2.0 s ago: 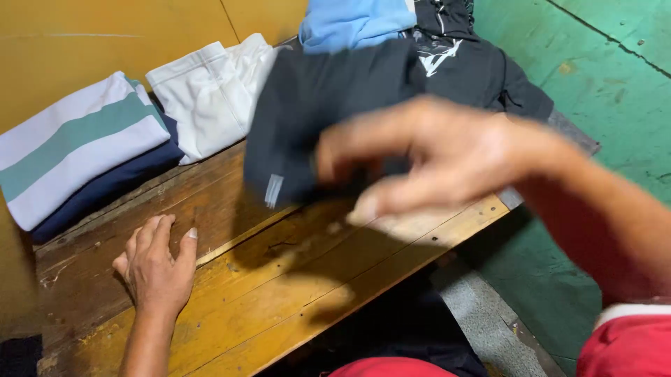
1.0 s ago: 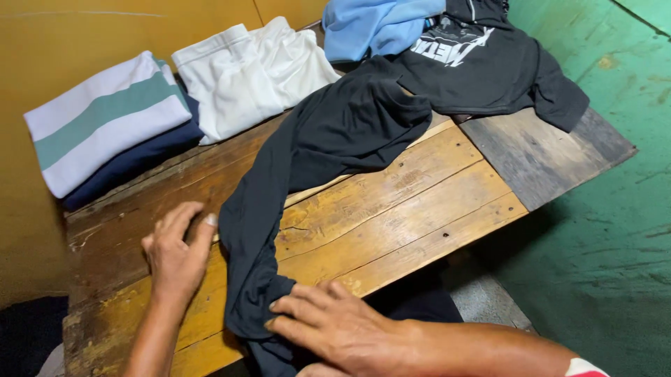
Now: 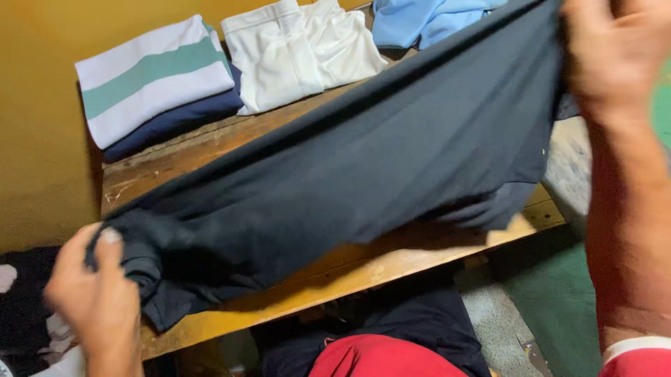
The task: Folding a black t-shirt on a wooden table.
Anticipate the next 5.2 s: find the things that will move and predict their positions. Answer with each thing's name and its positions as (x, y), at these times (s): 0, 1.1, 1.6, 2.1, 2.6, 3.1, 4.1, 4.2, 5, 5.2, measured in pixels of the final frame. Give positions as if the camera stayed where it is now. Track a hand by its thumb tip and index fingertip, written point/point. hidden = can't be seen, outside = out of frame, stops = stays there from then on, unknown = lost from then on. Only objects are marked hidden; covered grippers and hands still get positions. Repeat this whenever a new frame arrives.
black t-shirt with red lettering and comic print: (367, 178) (340, 195) (334, 191) (230, 141) (224, 202) (236, 201) (289, 201) (298, 221) (291, 224) (297, 200)
left hand: (112, 245)/(96, 231) (198, 302)/(175, 286) (226, 292)/(224, 283) (369, 278)/(365, 267) (207, 286)/(194, 271) (167, 280)/(160, 271) (160, 299)/(155, 282) (154, 308)/(150, 293) (151, 284)/(154, 261) (102, 290)/(95, 268)
right hand: (578, 1)/(586, 22) (434, 229)/(453, 175) (477, 154)/(488, 135) (250, 185)/(224, 126) (354, 277)/(353, 217) (402, 204)/(392, 195) (497, 164)/(500, 153) (528, 164)/(523, 148) (474, 156)/(472, 147) (505, 96)/(511, 95)

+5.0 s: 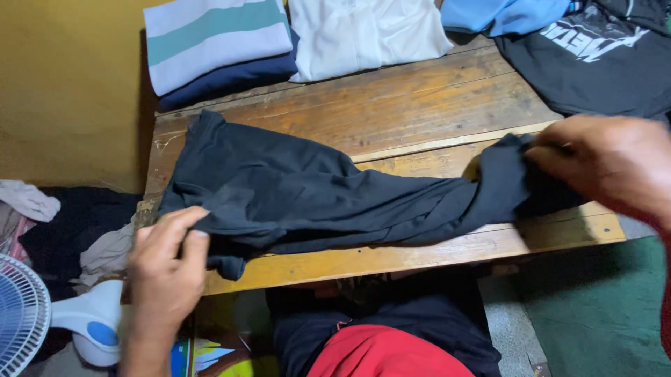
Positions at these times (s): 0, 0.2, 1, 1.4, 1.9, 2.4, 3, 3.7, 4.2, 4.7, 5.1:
black t-shirt with red lettering and comic print: (341, 199) (353, 175) (344, 190) (336, 198) (344, 201) (340, 181) (337, 162) (352, 166) (345, 159) (353, 151) (352, 155)
left hand: (199, 236)/(204, 214) (156, 234)/(152, 211) (152, 226)/(151, 207) (144, 234)/(138, 213) (135, 253)/(130, 230) (100, 59)/(57, 44) (213, 262)/(205, 251) (134, 302)/(147, 291) (196, 248)/(186, 242) (199, 252)/(187, 242) (204, 256)/(194, 248)
right hand: (546, 157)/(544, 147) (598, 93)/(605, 93) (483, 258)/(511, 243) (493, 196)/(501, 148) (599, 163)/(612, 161) unknown

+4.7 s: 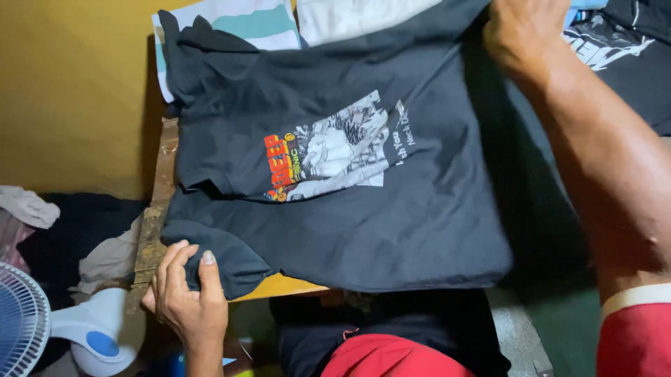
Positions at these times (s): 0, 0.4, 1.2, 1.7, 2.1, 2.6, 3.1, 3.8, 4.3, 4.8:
black t-shirt with red lettering and comic print: (362, 157) (360, 161) (365, 151) (382, 159) (379, 174) (383, 171) (366, 170) (356, 170) (361, 169) (362, 159)
left hand: (210, 259)/(197, 249) (215, 264)/(204, 255) (273, 330)/(264, 327) (252, 314)/(249, 306) outside/(210, 372) (188, 355)/(196, 351) (137, 197)/(127, 192) (217, 131)/(184, 125) (164, 107)/(161, 112) (144, 38)/(141, 38)
right hand: (504, 9)/(506, 9) (388, 90)/(392, 54) (386, 64)/(390, 37) (392, 295)/(380, 247) (442, 285)/(436, 273) (459, 279)/(464, 254) (535, 78)/(551, 68) (492, 62)/(527, 47) (512, 28)/(533, 25) (513, 7)/(536, 13)

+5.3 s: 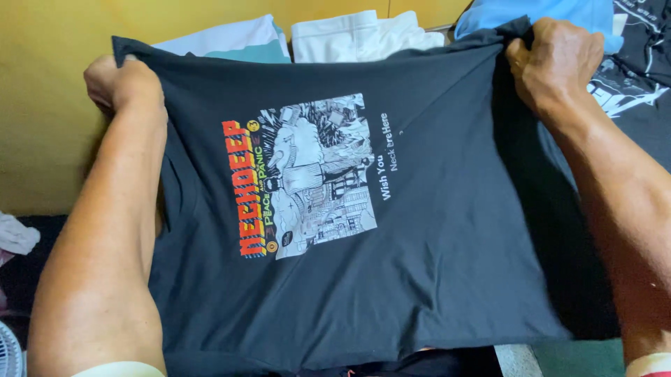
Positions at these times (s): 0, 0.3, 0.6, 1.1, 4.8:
black t-shirt with red lettering and comic print: (362, 194) (366, 200) (361, 210) (361, 210) (373, 199)
left hand: (126, 64)/(139, 70) (139, 59)/(112, 63) (154, 168)/(123, 151) (172, 241)/(166, 241) (155, 204)/(149, 204)
right hand: (517, 44)/(544, 54) (507, 53)/(534, 50) (499, 142)/(523, 101) (532, 347)/(543, 298) (572, 323)/(587, 287)

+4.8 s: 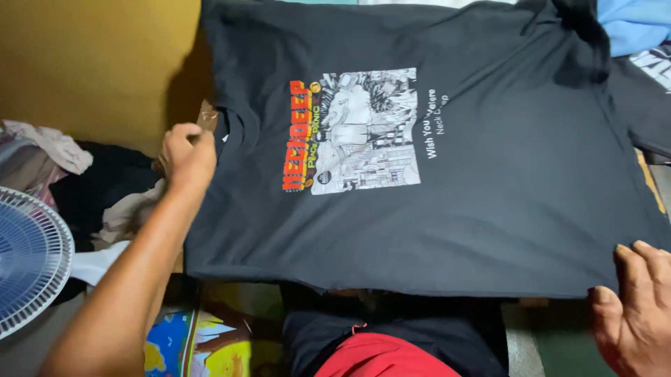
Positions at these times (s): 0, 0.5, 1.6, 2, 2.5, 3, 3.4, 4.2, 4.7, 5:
black t-shirt with red lettering and comic print: (414, 147) (409, 153) (396, 156) (398, 156) (403, 156) (400, 161) (404, 159) stops
left hand: (206, 135)/(200, 135) (221, 112)/(216, 108) (266, 166)/(243, 127) (258, 171)/(224, 140) (271, 140)/(247, 112) (327, 113)/(306, 86) (328, 108)/(304, 78) (348, 183)/(318, 131) stops
right hand: (600, 284)/(621, 251) (596, 284)/(616, 253) (564, 192)/(586, 160) (538, 132)/(557, 95) (550, 137)/(573, 104) (515, 236)/(530, 183) (520, 243)/(539, 188) (465, 172)/(485, 125) (457, 124)/(469, 94) (375, 114)/(381, 97)

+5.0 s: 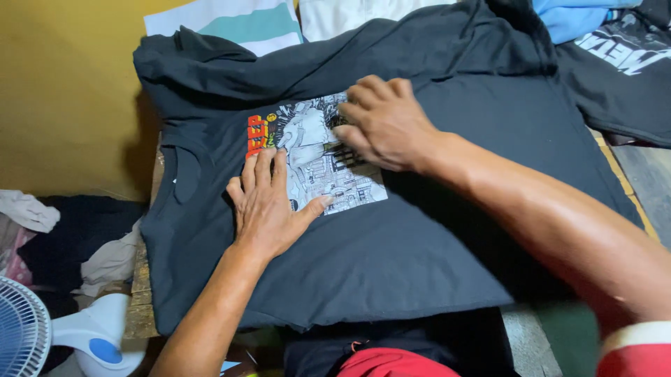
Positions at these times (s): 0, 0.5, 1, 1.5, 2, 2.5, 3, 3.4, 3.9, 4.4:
left hand: (328, 201)/(282, 151) (329, 204)/(288, 156) (330, 205)/(291, 156) (322, 197)/(289, 154) (291, 137)/(267, 114) (293, 134)/(267, 111) (294, 131)/(270, 106) (295, 131)/(272, 107) stops
right hand: (337, 130)/(342, 111) (308, 128)/(307, 97) (358, 129)/(360, 95) (499, 191)/(513, 137) (516, 228)/(530, 171) (550, 177)/(558, 168) (533, 67)/(553, 73) (547, 60)/(568, 61) (548, 169)/(561, 139) (583, 235)/(596, 196)

